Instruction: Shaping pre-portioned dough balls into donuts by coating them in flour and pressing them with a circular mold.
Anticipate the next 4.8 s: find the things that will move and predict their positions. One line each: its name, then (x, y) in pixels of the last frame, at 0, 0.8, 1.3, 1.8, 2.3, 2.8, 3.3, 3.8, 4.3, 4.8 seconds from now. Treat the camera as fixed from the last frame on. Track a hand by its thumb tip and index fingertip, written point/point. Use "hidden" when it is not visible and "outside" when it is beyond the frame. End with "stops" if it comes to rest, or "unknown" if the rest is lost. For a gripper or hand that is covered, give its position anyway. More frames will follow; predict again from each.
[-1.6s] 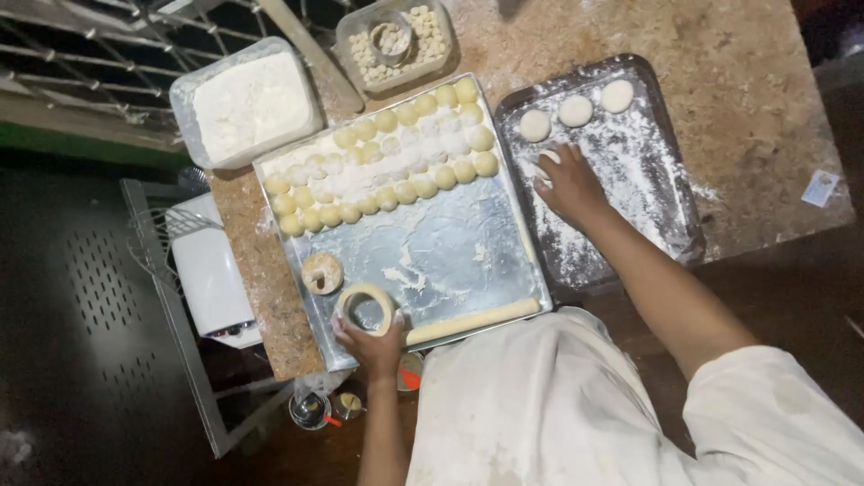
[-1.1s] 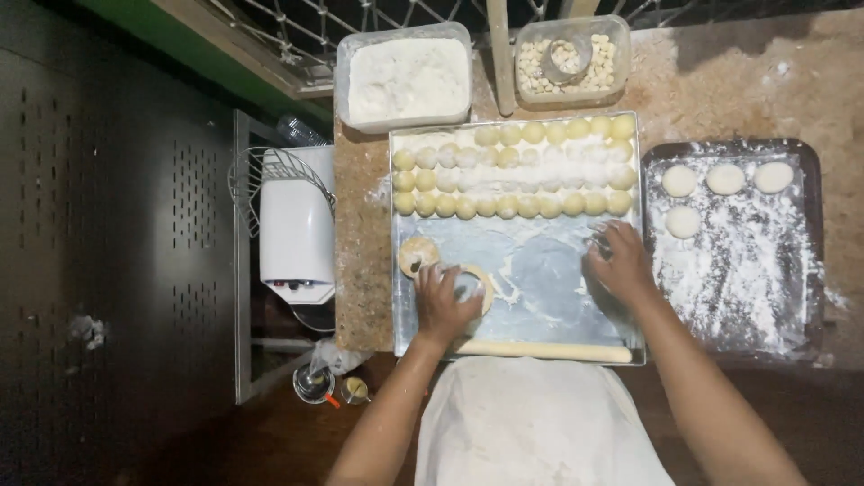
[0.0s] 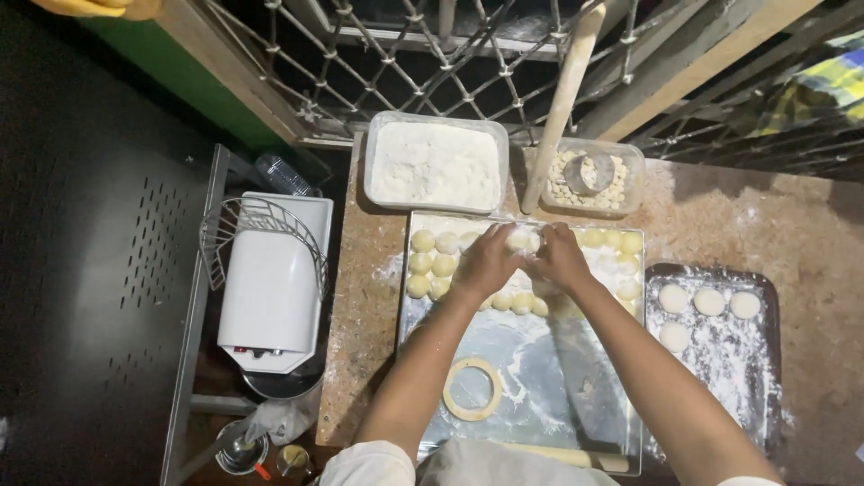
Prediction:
dough ball: (517, 240) (422, 161) (425, 168) (424, 164) (544, 342) (542, 365) (539, 367) (515, 375) stops
dough ball: (535, 242) (469, 172) (463, 178) (461, 173) (581, 346) (576, 368) stops
left hand: (520, 258)/(516, 227) (434, 179)/(425, 153) (428, 176)/(417, 155) (431, 173)/(423, 157) (559, 370)/(563, 344) (485, 421)/(496, 389) (456, 379)/(417, 354) (435, 365)/(437, 351) stops
right hand: (531, 262)/(541, 240) (464, 185)/(467, 162) (457, 199)/(455, 183) (464, 189)/(468, 177) (579, 350)/(588, 334) (580, 392)/(580, 366) (539, 386)/(538, 369) (504, 419)/(516, 392) (502, 417)/(507, 386) (504, 418)/(504, 380)

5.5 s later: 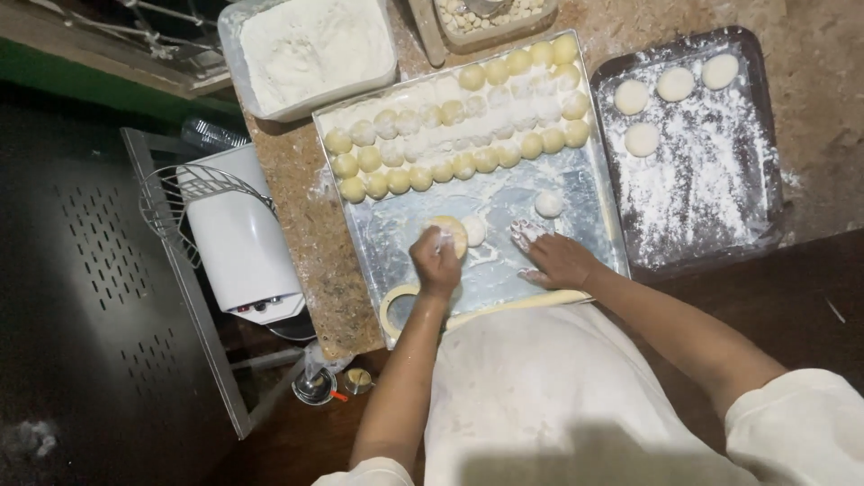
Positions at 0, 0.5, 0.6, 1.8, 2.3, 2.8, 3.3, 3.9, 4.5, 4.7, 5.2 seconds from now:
round wooden press with handle: (445, 238) (475, 229) (474, 229) (472, 227) (477, 219) (474, 226) (475, 225) (479, 228) (463, 219) (416, 234) (478, 235)
left hand: (445, 231)/(448, 251) (496, 211)/(490, 238) (496, 209)/(488, 235) (491, 211)/(494, 233) (505, 190)/(504, 213) (491, 210)/(494, 232) (492, 203)/(500, 229) (498, 212)/(503, 239) (483, 196)/(488, 229) (419, 218)/(433, 245) (497, 215)/(507, 249)
right hand: (523, 277)/(526, 253) (528, 275)/(530, 252) (530, 276)/(531, 254) (529, 272)/(527, 251) (529, 268)/(526, 248) (527, 269)/(524, 247) (528, 270)/(527, 247) (539, 261)/(541, 244) (565, 207)/(562, 188) (552, 227)/(554, 205) (553, 241)/(548, 214)

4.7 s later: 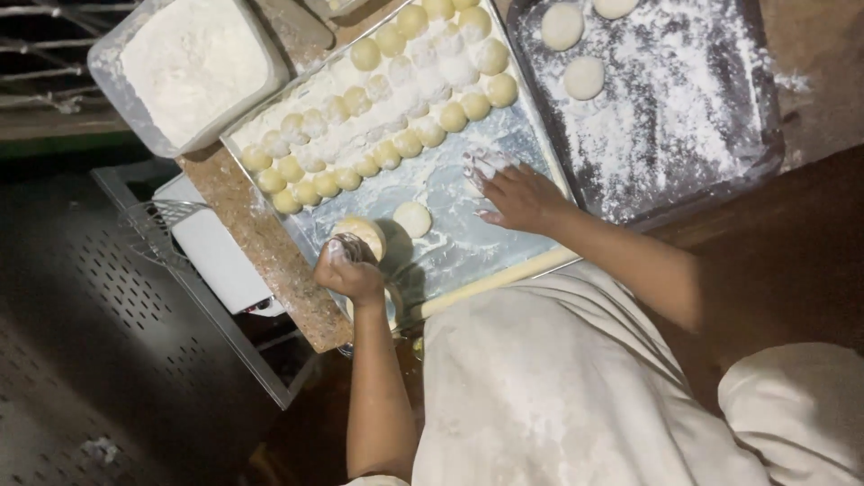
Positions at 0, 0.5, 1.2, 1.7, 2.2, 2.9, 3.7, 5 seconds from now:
wooden ring mold: (375, 305) (375, 305) (375, 305) (375, 305) (375, 305) (375, 305) (375, 305) (441, 227)
round wooden press with handle: (356, 242) (410, 237) (484, 172) (486, 165) (494, 168) (473, 175) (385, 219) (322, 246)
dough ball: (412, 219) (412, 219) (412, 219) (412, 219) (412, 219) (412, 219) (412, 219) (439, 231)
left hand: (329, 246)/(350, 268) (396, 236)/(416, 266) (504, 164)/(506, 185) (502, 158)/(503, 186) (510, 163)/(512, 188) (472, 188)/(486, 206) (356, 230)/(382, 246) (462, 258)/(422, 221)
right hand: (481, 217)/(485, 189) (485, 232)/(483, 198) (540, 207)/(543, 197) (532, 209)/(533, 191) (528, 209)/(534, 194) (530, 210)/(531, 190) (527, 210)/(537, 191) (520, 192)/(528, 179)

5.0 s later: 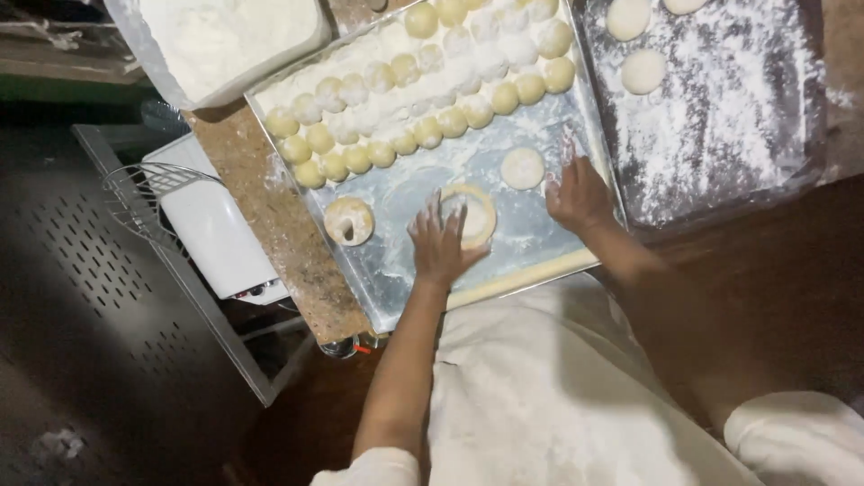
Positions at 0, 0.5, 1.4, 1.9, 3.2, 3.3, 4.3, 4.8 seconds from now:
wooden ring mold: (463, 216) (454, 227) (440, 245) (455, 235) (525, 178) (525, 158) (484, 149) (527, 189)
dough ball: (468, 217) (462, 227) (439, 243) (448, 233) (422, 212) stops
dough ball: (522, 167) (522, 167) (522, 167) (522, 167) (524, 175) (527, 169) (469, 142) (533, 203)
left hand: (492, 246)/(457, 203) (474, 255)/(451, 212) (468, 278)/(440, 236) (488, 263)/(457, 235) (553, 207)/(518, 171) (558, 193)/(521, 153) (518, 169)/(474, 142) (550, 216)/(531, 185)
right hand: (556, 183)/(565, 169) (553, 183)/(558, 188) (554, 177)/(560, 163) (563, 174)/(565, 169) (566, 188)/(575, 168) (561, 194)/(576, 170) (545, 225)/(568, 189) (543, 220)/(562, 215)

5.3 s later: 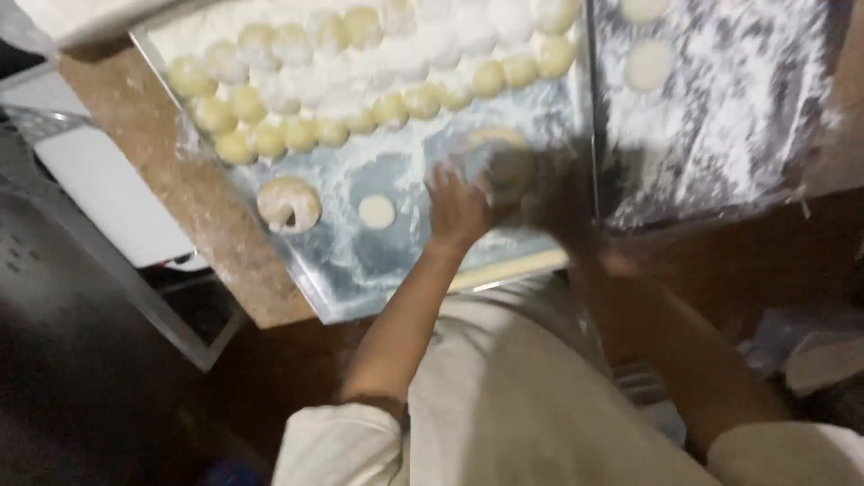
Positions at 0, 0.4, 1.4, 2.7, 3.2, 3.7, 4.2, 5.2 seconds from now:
wooden ring mold: (495, 165) (487, 163) (331, 291) stops
flattened dough disc: (648, 65) (648, 65) (648, 65) (648, 65) (648, 65) (648, 65) (650, 78) (627, 65)
dough ball: (377, 211) (377, 211) (377, 231) (629, 222) (752, 70) (724, 61) (758, 66) (731, 63)
dough ball: (505, 169) (483, 185) (582, 222) (769, 17) stops
left hand: (504, 203)/(481, 181) (520, 214)/(470, 174) (407, 256)/(367, 238) (614, 237)/(603, 203) (509, 267)/(496, 238) stops
right hand: (533, 199)/(538, 156) (542, 176)/(568, 143) (584, 243)/(575, 203) (747, 146)/(658, 145) (723, 113)/(741, 76) (715, 91)/(703, 54) (670, 136)/(670, 82) (709, 117)/(721, 58)

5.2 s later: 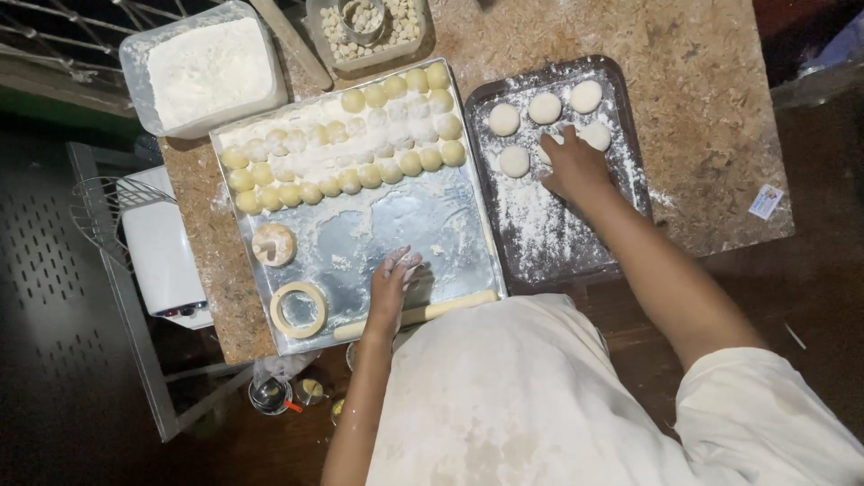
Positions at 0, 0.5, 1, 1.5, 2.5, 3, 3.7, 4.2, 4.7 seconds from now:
dough ball: (352, 100) (352, 100) (352, 100) (352, 100) (353, 105) (338, 101) (194, 80) stops
dough ball: (375, 94) (375, 94) (375, 94) (375, 94) (371, 100) (362, 98) (326, 102) (218, 67) (219, 69)
left hand: (409, 259)/(408, 246) (410, 262)/(404, 250) (408, 261)/(406, 247) (404, 265)/(402, 251) (343, 114)/(322, 91) (313, 114)/(305, 91) (168, 86)/(163, 76) (167, 90)/(157, 74) (168, 88)/(153, 73)
right hand: (546, 179)/(544, 145) (523, 183)/(515, 156) (562, 175)/(552, 148) (591, 163)/(590, 136) (366, 117)/(368, 91) (358, 120)/(358, 99) (325, 112)/(323, 95) (200, 79)/(203, 67) (212, 96)/(214, 75)

